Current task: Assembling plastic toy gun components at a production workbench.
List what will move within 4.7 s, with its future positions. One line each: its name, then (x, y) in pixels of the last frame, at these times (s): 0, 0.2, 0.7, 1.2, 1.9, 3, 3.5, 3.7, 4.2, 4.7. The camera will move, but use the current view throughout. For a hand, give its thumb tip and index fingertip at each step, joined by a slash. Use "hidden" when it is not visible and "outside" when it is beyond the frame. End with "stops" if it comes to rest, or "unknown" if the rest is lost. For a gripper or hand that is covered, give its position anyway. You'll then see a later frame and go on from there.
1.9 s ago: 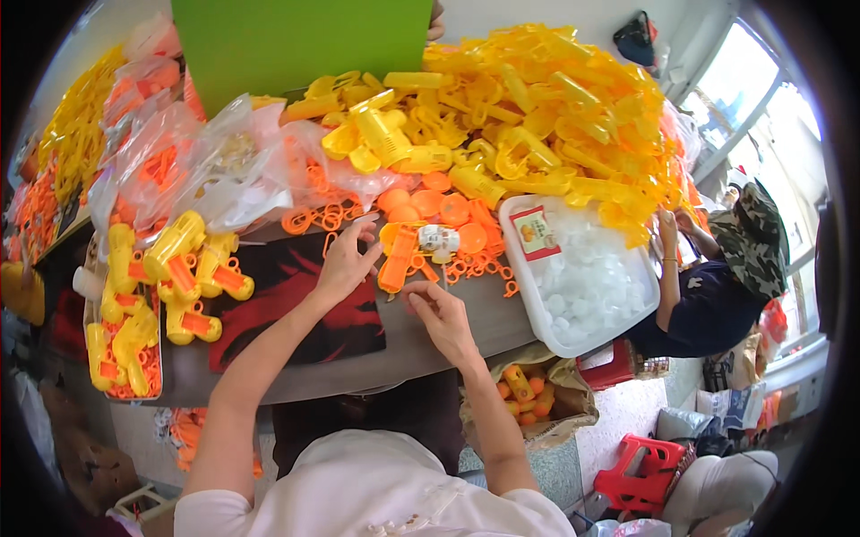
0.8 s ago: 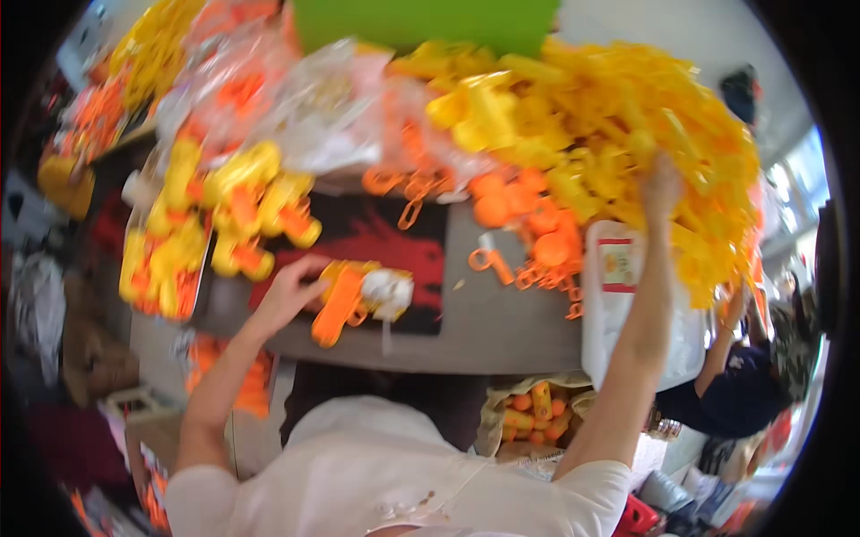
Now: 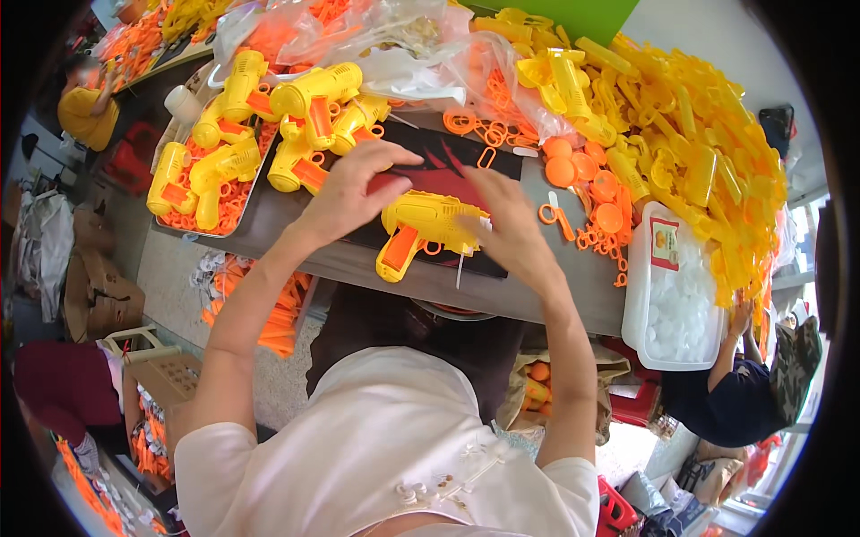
toy gun body with orange trigger and white mechanism: (417, 234) (420, 244) (427, 236) (431, 238) (429, 240) (431, 243) (430, 246) (430, 245) (430, 247) (425, 238)
yellow toy gun shell half: (430, 219) (443, 227) (451, 220) (451, 228) (447, 229) (446, 233) (448, 236) (447, 236) (450, 238) (442, 226)
left hand: (406, 188)/(416, 159) (441, 242)/(465, 189) (437, 238)/(475, 191) (430, 242)/(466, 208) (428, 246)/(459, 210) (428, 250)/(468, 210) (418, 247)/(458, 212) (420, 249)/(465, 212) (422, 245)/(461, 212) (424, 241)/(457, 189)
right hand: (460, 229)/(462, 178) (489, 248)/(501, 198) (470, 253)/(490, 195) (465, 253)/(488, 197) (465, 257)/(484, 201) (462, 257)/(476, 209) (462, 258)/(477, 207) (461, 259)/(476, 209) (461, 259)/(476, 209) (462, 247)/(482, 207)

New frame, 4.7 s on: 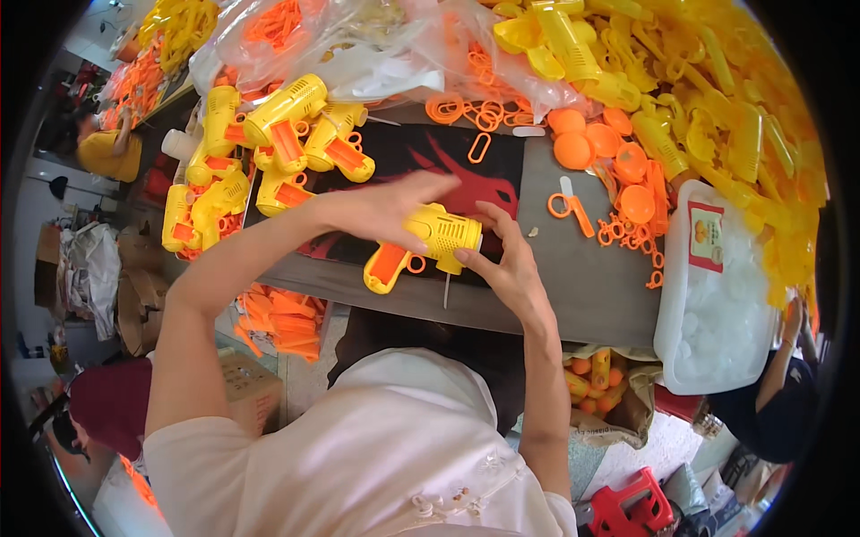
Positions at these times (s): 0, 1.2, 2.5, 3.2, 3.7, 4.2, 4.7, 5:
toy gun body with orange trigger and white mechanism: (414, 250) (443, 256) (424, 248) (440, 249) (462, 251) (447, 255) (437, 249) (444, 247)
yellow toy gun shell half: (433, 234) (434, 249) (425, 238) (441, 251) (454, 249) (442, 263) stops
left hand: (415, 252)/(449, 188) (442, 286)/(431, 227) (406, 259)/(415, 210) (419, 271)/(425, 213) (458, 273)/(456, 216) (435, 288)/(440, 227) (420, 282)/(424, 234) (420, 283)/(427, 218)
right hand: (457, 255)/(480, 204) (439, 283)/(454, 221) (447, 272)/(458, 208) (460, 283)/(475, 222) (437, 273)/(464, 198) (479, 273)/(481, 236) (470, 279)/(493, 210) (471, 283)/(492, 216)

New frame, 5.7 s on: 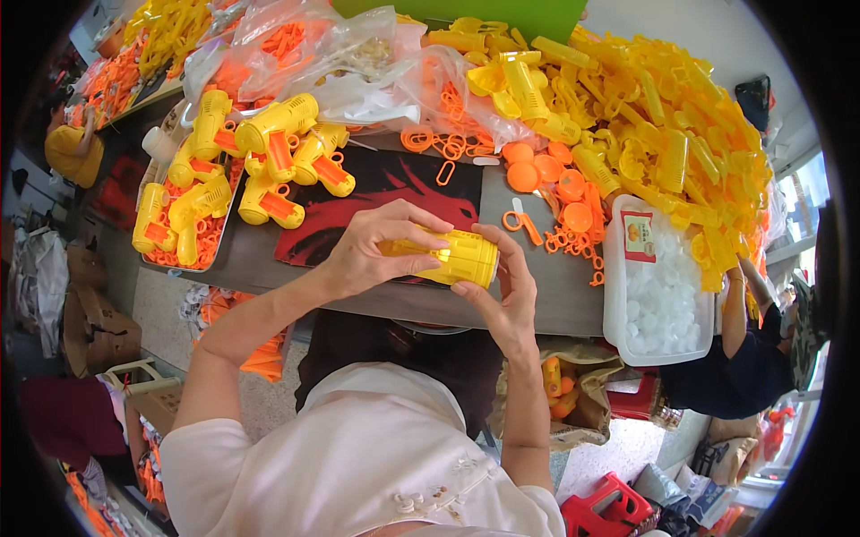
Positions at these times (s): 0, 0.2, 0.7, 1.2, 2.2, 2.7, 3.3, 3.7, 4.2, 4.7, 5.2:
toy gun body with orange trigger and white mechanism: (450, 252) (450, 253) (442, 252) (433, 253) (403, 217) (412, 231) (416, 237) (406, 237) (405, 240) (406, 222) (410, 231)
yellow toy gun shell half: (447, 264) (448, 265) (441, 265) (432, 265) (387, 218) (397, 225) (424, 212) (426, 225) (427, 226) (367, 150) (394, 153)
left hand: (432, 269)/(445, 249) (432, 260)/(440, 242) (421, 292)/(441, 228) (417, 285)/(440, 231) (393, 223)/(399, 169) (407, 192)/(417, 190) (428, 232)/(423, 180) (414, 240)/(447, 202) (415, 241)/(450, 203) (381, 170)/(388, 112) (426, 225)/(440, 208)
right hand: (453, 285)/(480, 231) (450, 278)/(474, 231) (466, 279)/(489, 230) (448, 267)/(450, 247) (448, 273)/(460, 232) (437, 275)/(454, 233) (414, 292)/(430, 270) (467, 220)/(462, 210) (457, 233)/(449, 215) (453, 232)/(451, 215) (450, 259)/(468, 209)

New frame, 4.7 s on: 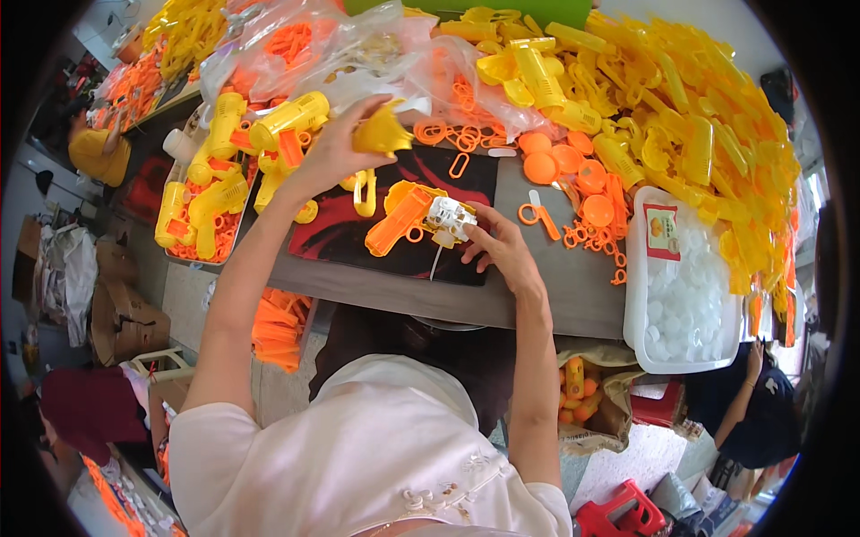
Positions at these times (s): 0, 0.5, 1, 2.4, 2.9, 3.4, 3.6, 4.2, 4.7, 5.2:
toy gun body with orange trigger and white mechanism: (419, 216) (422, 225) (440, 225) (441, 223) (453, 228) (452, 226) (446, 225) (439, 232) (442, 241) (436, 248)
yellow toy gun shell half: (376, 145) (405, 147) stops
left hand: (390, 164)/(395, 106) (438, 219)/(452, 201) (442, 218)/(470, 201) (436, 216)/(465, 200) (445, 227)/(477, 201) (440, 240)/(454, 214) (436, 262)/(451, 241) (416, 288)/(438, 251) (415, 294)/(439, 261) (411, 304)/(433, 268)
right hand: (466, 226)/(466, 208) (464, 253)/(483, 202) (462, 244)/(481, 200) (451, 241)/(479, 202) (466, 246)/(487, 204) (491, 245)/(499, 208) (481, 249)/(485, 219) (623, 155)/(639, 152) (638, 138)/(654, 144) (688, 121)/(686, 140)

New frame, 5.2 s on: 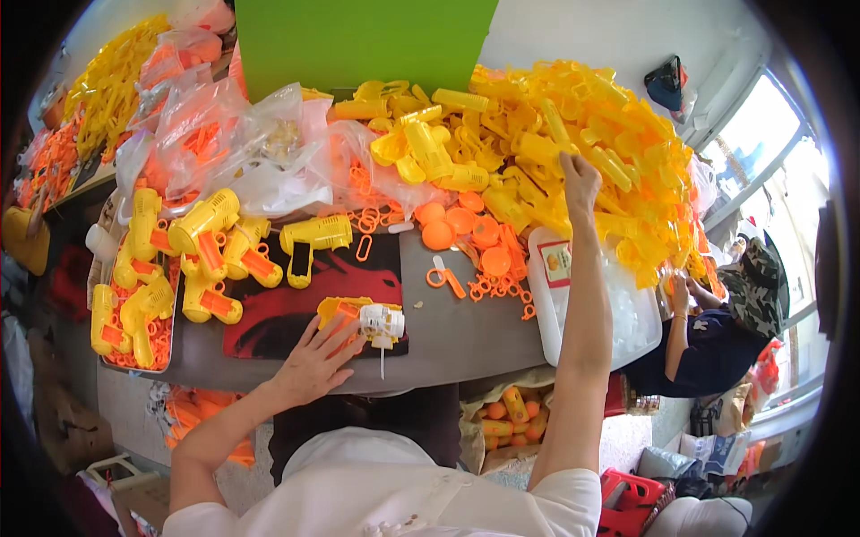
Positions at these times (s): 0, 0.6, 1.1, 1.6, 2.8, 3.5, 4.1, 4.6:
toy gun body with orange trigger and white mechanism: (359, 322) (355, 329) (357, 335) (354, 335) (354, 336) (371, 332) (373, 340) (362, 341)
yellow toy gun shell half: (556, 129) (378, 279) (377, 317) (376, 319) (378, 320) (370, 338) (370, 348) (360, 347)
left hand: (348, 377)/(361, 341) (369, 308)/(385, 250) (364, 335)/(383, 292) (355, 337)/(379, 295) (351, 342)/(377, 295) (366, 353)/(367, 312) (371, 369)/(371, 317) (363, 367)/(359, 317)
right hand: (571, 154)/(571, 170) (425, 260)/(408, 259) (397, 335)/(400, 280) (394, 337)/(397, 284) (389, 341)/(397, 289) (396, 333)/(394, 309) (381, 368)/(386, 317) (379, 359)/(386, 318)

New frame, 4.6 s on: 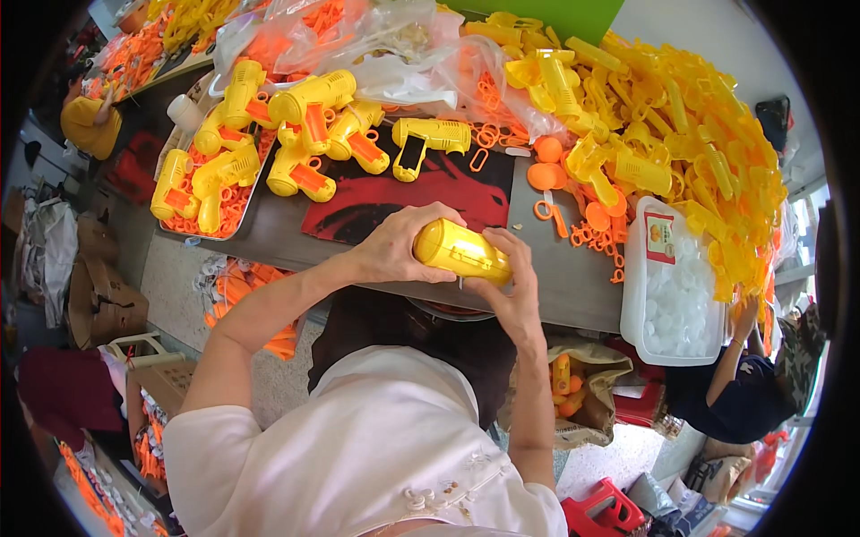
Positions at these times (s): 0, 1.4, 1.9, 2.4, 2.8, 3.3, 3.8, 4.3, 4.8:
toy gun body with orange trigger and white mechanism: (461, 251) (477, 231) (433, 199) (426, 211) (441, 219) (468, 219) (449, 204) (449, 214) (436, 206)
yellow toy gun shell half: (456, 258) (474, 218) (416, 194) (412, 212) (428, 224) (448, 218) (442, 204) (444, 214) (432, 205)
left hand: (450, 281)/(462, 227) (468, 270)/(485, 214) (428, 224)/(437, 179) (417, 234)/(447, 184) (432, 257)/(452, 204) (443, 262)/(455, 190) (440, 239)/(452, 178) (434, 245)/(457, 187) (423, 234)/(442, 180)
right hand: (467, 279)/(489, 236) (485, 246)/(512, 185) (465, 261)/(475, 230) (457, 276)/(475, 248) (453, 239)/(479, 204) (475, 239)/(493, 212) (585, 313)/(595, 284) (708, 357)/(707, 350) (699, 337)/(701, 331)

